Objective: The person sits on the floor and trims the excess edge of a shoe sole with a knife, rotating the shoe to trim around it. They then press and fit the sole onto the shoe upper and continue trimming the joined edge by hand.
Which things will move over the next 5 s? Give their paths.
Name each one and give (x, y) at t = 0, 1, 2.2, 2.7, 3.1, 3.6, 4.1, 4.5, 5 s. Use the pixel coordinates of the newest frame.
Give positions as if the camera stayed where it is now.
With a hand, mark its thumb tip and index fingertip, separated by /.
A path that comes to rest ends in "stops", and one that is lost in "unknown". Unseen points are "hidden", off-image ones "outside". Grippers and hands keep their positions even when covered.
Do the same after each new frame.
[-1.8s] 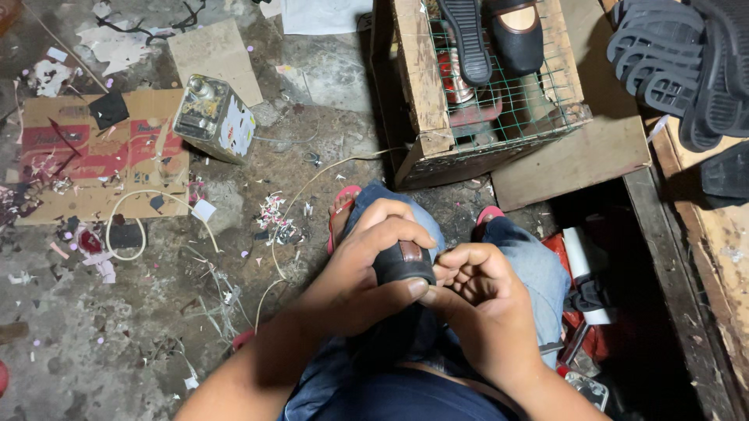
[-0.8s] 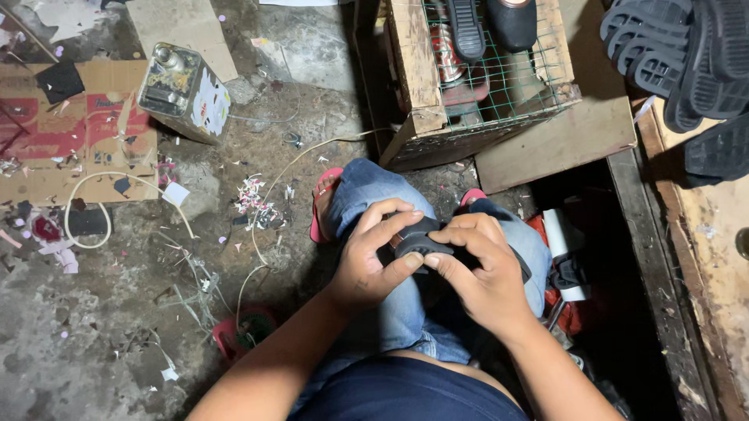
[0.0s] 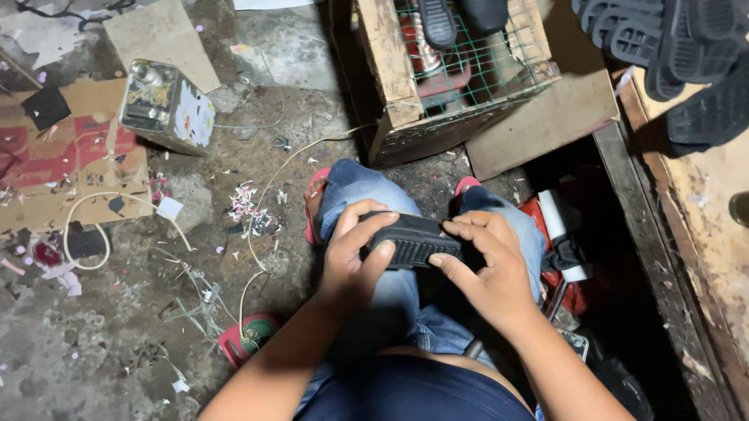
black shoe with brown strap and ribbed sole: (414, 240) (418, 238) (439, 241) (447, 241) (455, 243) (454, 243) (454, 246) (449, 248) (441, 211)
left hand: (388, 248)/(392, 219) (392, 249)/(387, 216) (397, 243)/(405, 216) (450, 248)/(438, 213) (442, 246)/(439, 216) (441, 247)/(434, 218) (458, 279)/(462, 244) (456, 277)/(460, 243) (431, 208)/(427, 172)
right hand: (435, 260)/(448, 224) (437, 252)/(452, 227) (469, 259)/(479, 233) (462, 257)/(475, 241) (484, 260)/(500, 243) (481, 257)/(501, 245) (487, 273)/(507, 254) (489, 269)/(519, 258) (465, 288)/(498, 235)

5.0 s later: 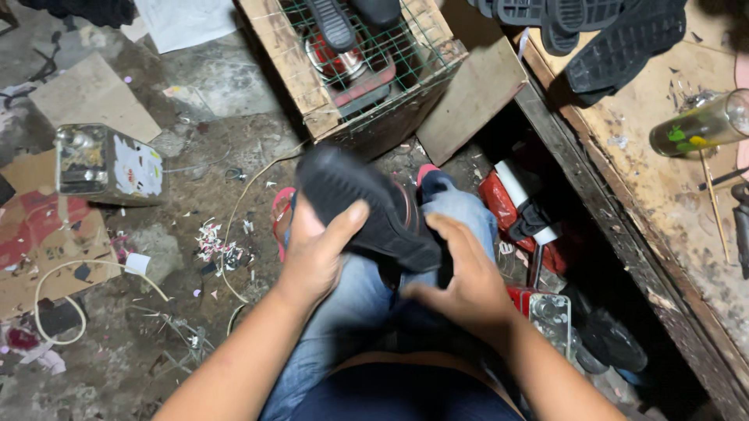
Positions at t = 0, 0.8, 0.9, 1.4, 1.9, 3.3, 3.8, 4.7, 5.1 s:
black shoe with brown strap and ribbed sole: (369, 213) (364, 245) (367, 245) (380, 241) (383, 243) (397, 243) (364, 248) stops
left hand: (356, 212)/(347, 178) (319, 236)/(306, 215) (322, 248)/(324, 220) (376, 264)/(370, 249) (386, 258)/(375, 237) (401, 258)/(391, 238) (350, 265)/(349, 235) (364, 259)/(350, 243) (350, 257)/(347, 228)
right hand: (421, 280)/(438, 221) (410, 261)/(418, 234) (409, 260)/(417, 233) (396, 267)/(403, 248) (397, 261)/(407, 240) (418, 263)/(434, 225) (387, 267)/(388, 237) (377, 261)/(380, 223) (377, 258)/(379, 227)

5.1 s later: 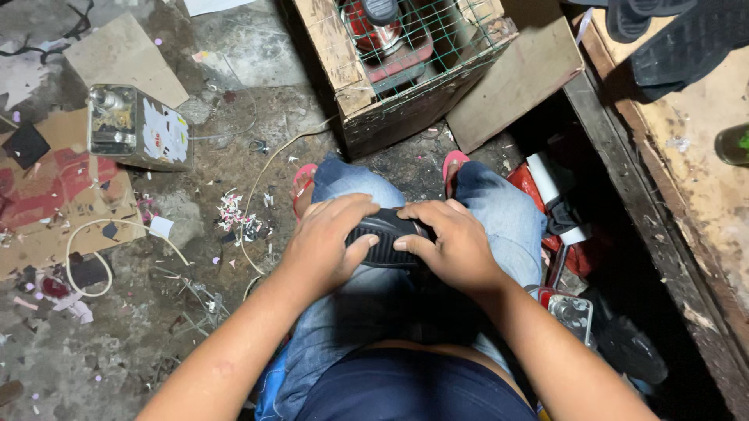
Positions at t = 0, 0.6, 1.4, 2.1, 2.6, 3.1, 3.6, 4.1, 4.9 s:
black shoe with brown strap and ribbed sole: (387, 236) (386, 241) (370, 245) (366, 248) (446, 229) (495, 198) (520, 212) (473, 226) (427, 258)
left hand: (372, 243)/(371, 213) (371, 240)/(367, 227) (351, 248)/(343, 238) (347, 250)/(335, 219) (455, 247)/(446, 187) (511, 225)/(513, 166) (515, 237)/(533, 180) (480, 252)/(477, 181) (441, 285)/(438, 230)
right hand: (398, 246)/(404, 215) (386, 255)/(392, 225) (383, 253)/(389, 221) (372, 248)/(371, 221) (483, 228)/(470, 188) (507, 205)/(511, 179) (523, 223)/(590, 183) (485, 235)/(496, 201) (438, 267)/(444, 252)

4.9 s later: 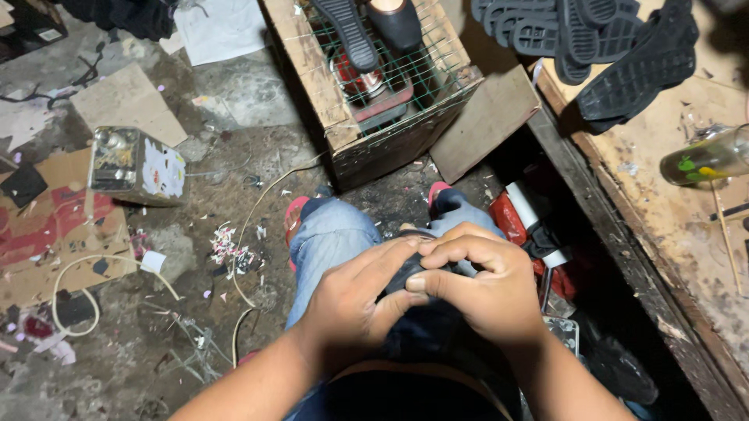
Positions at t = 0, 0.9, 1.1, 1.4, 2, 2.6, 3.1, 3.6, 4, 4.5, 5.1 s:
black shoe with brown strap and ribbed sole: (410, 271) (378, 271) (370, 268) (369, 269) (366, 264) (366, 271) (375, 295) (422, 302) (457, 254) (399, 251) (409, 247)
left hand: (423, 295)/(417, 243) (364, 271)/(357, 252) (353, 266)/(346, 246) (344, 272)/(346, 248) (325, 266)/(330, 238) (332, 273)/(338, 257) (392, 319)/(388, 274) (439, 314)/(432, 270) (410, 308)/(374, 220) (374, 284)/(361, 238) (367, 267)/(361, 233)
right hand: (421, 281)/(425, 266) (376, 278)/(401, 235) (372, 278)/(380, 248) (364, 277)/(372, 263) (354, 285)/(359, 242) (355, 288)/(359, 252) (394, 281)/(385, 267) (428, 270)/(440, 292) (593, 179)/(554, 225) (459, 196)/(455, 210) (492, 365)/(510, 358)

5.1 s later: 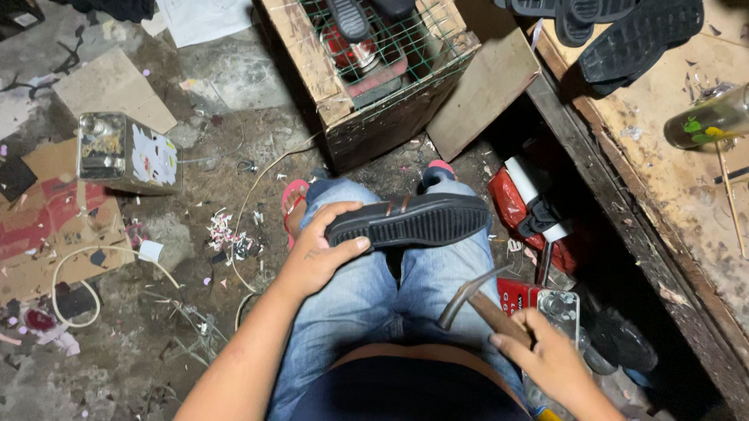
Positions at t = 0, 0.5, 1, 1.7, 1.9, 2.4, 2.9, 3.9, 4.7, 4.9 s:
black shoe with brown strap and ribbed sole: (407, 222) (407, 216) (409, 216) (411, 223) (415, 231) (414, 228) (410, 230) (417, 230) (411, 229) (405, 243)
cobbler's hammer with wooden handle: (474, 295) (534, 265) (517, 255) (562, 264) (526, 259) (485, 204) (437, 161) (387, 132) (418, 144) (421, 179)
left hand: (365, 244)/(358, 210) (363, 216)/(361, 203) (364, 211)/(362, 200) (365, 196)/(369, 200) (388, 194)/(364, 191) (381, 174)/(373, 178) (383, 173)/(375, 178) (382, 172)/(379, 178) (390, 216)/(359, 160) (378, 239)/(358, 175)
right hand: (494, 338)/(512, 330) (494, 309)/(496, 268) (466, 261)/(482, 264) (550, 281)/(551, 256) (509, 265)/(510, 254) (471, 230)/(478, 227) (432, 212)/(447, 200) (406, 205)/(424, 188) (416, 193)/(427, 187) (416, 227)/(429, 221)

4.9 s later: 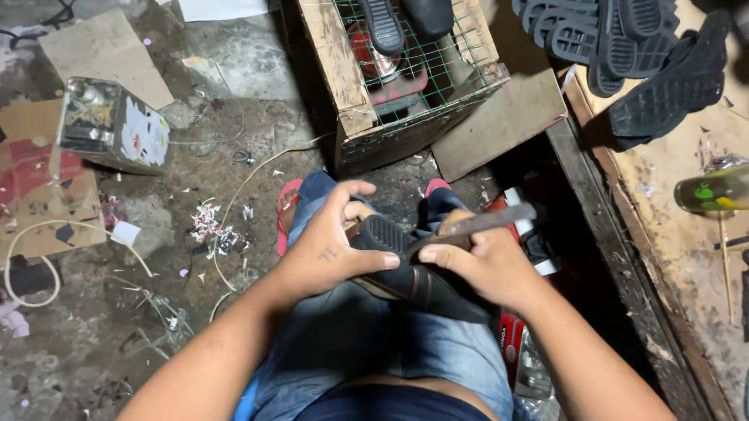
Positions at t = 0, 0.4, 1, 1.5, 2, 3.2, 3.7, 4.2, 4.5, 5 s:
black shoe with brown strap and ribbed sole: (415, 271) (374, 286) (392, 303) (397, 296) (395, 291) (394, 287) (409, 274) (462, 274) (472, 274) (444, 251)
cobbler's hammer with wooden handle: (470, 227) (453, 284) (464, 299) (472, 265) (464, 248) (504, 320) (427, 367) (487, 359) (488, 380) (474, 370)
left hand: (389, 264)/(374, 194) (375, 204)/(360, 235) (371, 216)/(372, 235) (383, 226)/(374, 235) (386, 220)/(377, 233) (408, 337)/(407, 277) (372, 262)/(351, 232) (424, 251)/(444, 286) (446, 257)/(451, 291) (420, 227)/(449, 248)
right hand: (429, 257)/(441, 251) (399, 284)/(426, 294) (414, 286)/(449, 289) (424, 265)/(447, 262) (423, 252)/(439, 245) (445, 314)/(468, 326) (378, 362)/(414, 361) (430, 355)/(463, 356) (444, 349)/(465, 359) (438, 343)/(456, 349)

